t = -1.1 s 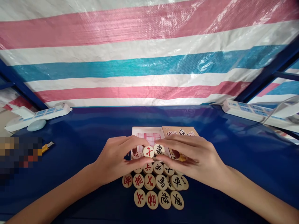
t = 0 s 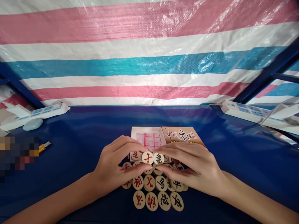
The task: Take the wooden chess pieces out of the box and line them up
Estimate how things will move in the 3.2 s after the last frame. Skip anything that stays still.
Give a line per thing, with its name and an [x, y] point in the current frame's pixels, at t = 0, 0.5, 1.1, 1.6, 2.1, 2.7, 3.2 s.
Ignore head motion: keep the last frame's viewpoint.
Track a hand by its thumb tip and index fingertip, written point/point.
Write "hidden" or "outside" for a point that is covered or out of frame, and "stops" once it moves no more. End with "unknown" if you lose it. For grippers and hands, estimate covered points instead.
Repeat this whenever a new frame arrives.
wooden chess piece with red 士: [148, 158] [148, 162] [147, 159] [148, 159] [147, 158] [147, 159] [124, 163]
wooden chess piece with black 象: [159, 158] [160, 160] [159, 162] [160, 159] [159, 159] [159, 160] [187, 178]
left hand: [149, 164]/[148, 152] [151, 171]/[150, 156] [148, 166]/[149, 153] [148, 167]/[148, 154] [146, 166]/[147, 153] [146, 166]/[147, 154] [122, 171]/[124, 158]
right hand: [162, 166]/[157, 152] [163, 169]/[159, 156] [162, 172]/[160, 157] [162, 168]/[159, 154] [162, 169]/[158, 155] [162, 170]/[159, 156] [188, 190]/[190, 172]

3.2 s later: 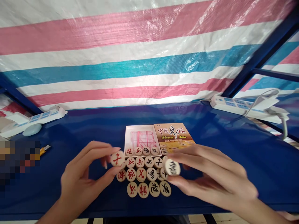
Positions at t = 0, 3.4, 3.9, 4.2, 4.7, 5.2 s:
wooden chess piece with red 士: [117, 159] [120, 176] stops
wooden chess piece with black 象: [172, 167] [171, 173] stops
wooden chess piece with red 兵: [138, 151] [138, 151] [137, 148] [136, 143] [136, 143] [136, 138]
wooden chess piece with black 象: [146, 151] [146, 151] [144, 146] [143, 143] [143, 142] [144, 137]
left hand: [115, 165]/[116, 154] [134, 145]/[136, 149] [135, 154]/[141, 158] [131, 145]/[138, 148] [137, 144]/[137, 140] [136, 140]/[137, 137]
right hand: [171, 176]/[171, 160] [150, 143]/[152, 154] [150, 148]/[158, 156] [152, 140]/[150, 144] [148, 143]/[146, 142] [149, 140]/[146, 135]

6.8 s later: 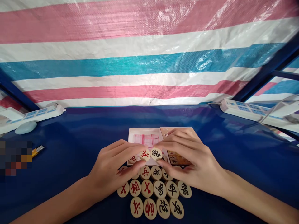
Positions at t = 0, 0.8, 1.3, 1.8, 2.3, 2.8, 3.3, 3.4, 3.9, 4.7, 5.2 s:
wooden chess piece with black 象: [156, 154] [158, 157] [157, 157] [157, 158] [156, 157] [155, 156] [155, 157] [155, 157] [156, 158] [156, 160] [156, 160]
left hand: [141, 159]/[148, 149] [147, 164]/[146, 153] [145, 164]/[143, 154] [148, 166]/[144, 155] [145, 165]/[143, 152] [144, 163]/[142, 151] [143, 162]/[142, 152] [143, 163]/[142, 152] [145, 166]/[142, 154] [146, 168]/[142, 155] [148, 169]/[143, 156]
right hand: [161, 161]/[157, 151] [162, 165]/[157, 151] [162, 166]/[154, 154] [162, 166]/[156, 154] [162, 165]/[155, 150] [162, 165]/[154, 152] [162, 165]/[153, 151] [162, 164]/[153, 151] [162, 165]/[153, 153] [162, 168]/[153, 156] [163, 168]/[157, 157]

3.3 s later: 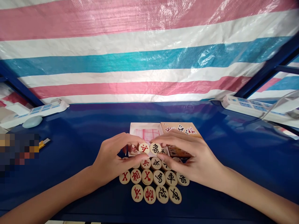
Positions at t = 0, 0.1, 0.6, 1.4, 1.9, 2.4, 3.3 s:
left hand: [144, 153]/[143, 144] [144, 154]/[143, 144] [146, 157]/[143, 146] stops
right hand: [162, 156]/[153, 142] [162, 155]/[154, 143] [162, 156]/[153, 144] [162, 158]/[154, 146] [163, 159]/[157, 147] [163, 158]/[156, 147] [162, 159]/[155, 147]

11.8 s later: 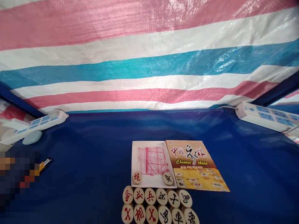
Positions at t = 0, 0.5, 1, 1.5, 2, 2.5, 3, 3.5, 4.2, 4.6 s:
wooden chess piece with red 炮: [137, 177] [137, 177] [137, 177] [137, 177] [137, 177] [136, 178] [141, 173] [142, 167] stops
wooden chess piece with black 卒: [168, 179] [168, 179] [168, 179] [168, 179] [168, 179] [168, 181] [162, 176] [163, 174] [161, 174] [160, 171]

